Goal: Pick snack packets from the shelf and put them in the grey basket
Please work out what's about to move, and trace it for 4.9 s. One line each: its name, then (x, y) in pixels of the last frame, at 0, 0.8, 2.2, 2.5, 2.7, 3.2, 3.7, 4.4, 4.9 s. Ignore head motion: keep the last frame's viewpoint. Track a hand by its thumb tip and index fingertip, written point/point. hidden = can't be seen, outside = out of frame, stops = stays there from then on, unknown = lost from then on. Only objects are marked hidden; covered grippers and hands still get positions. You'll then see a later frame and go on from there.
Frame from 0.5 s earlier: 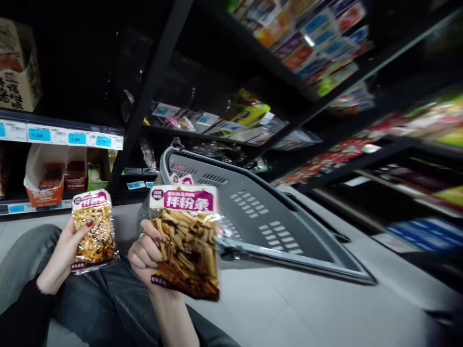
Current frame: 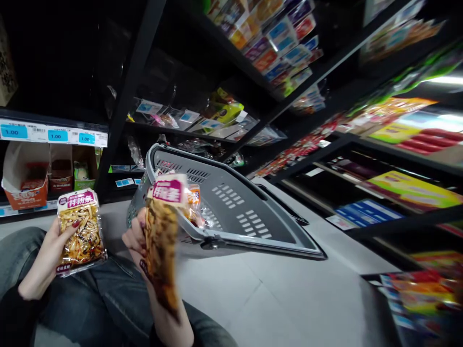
purple-and-white noodle snack packet: (165, 241) (175, 185) (176, 193) stops
purple-and-white noodle snack packet: (80, 231) (80, 232) (86, 233) (95, 224) (95, 223) (107, 218) (112, 218) (139, 225) (126, 223)
purple-and-white noodle snack packet: hidden hidden hidden (72, 234) (70, 235) (78, 233) (77, 231) (80, 229) (75, 226)
left hand: (82, 222)/(76, 211) (80, 221)/(75, 213) (83, 223)/(84, 213) (80, 222)/(80, 207) (79, 221)/(78, 208) (78, 220)/(77, 211) (75, 219)/(74, 211) (75, 218)/(73, 210) (69, 215)/(67, 206)
right hand: (149, 215)/(145, 229) (185, 177)/(191, 181) (96, 234)/(102, 231) (105, 225)/(109, 227) (104, 224)/(106, 215) (110, 218)/(116, 216) (115, 222)/(119, 211) (152, 205)/(121, 207) (137, 215)/(125, 210)

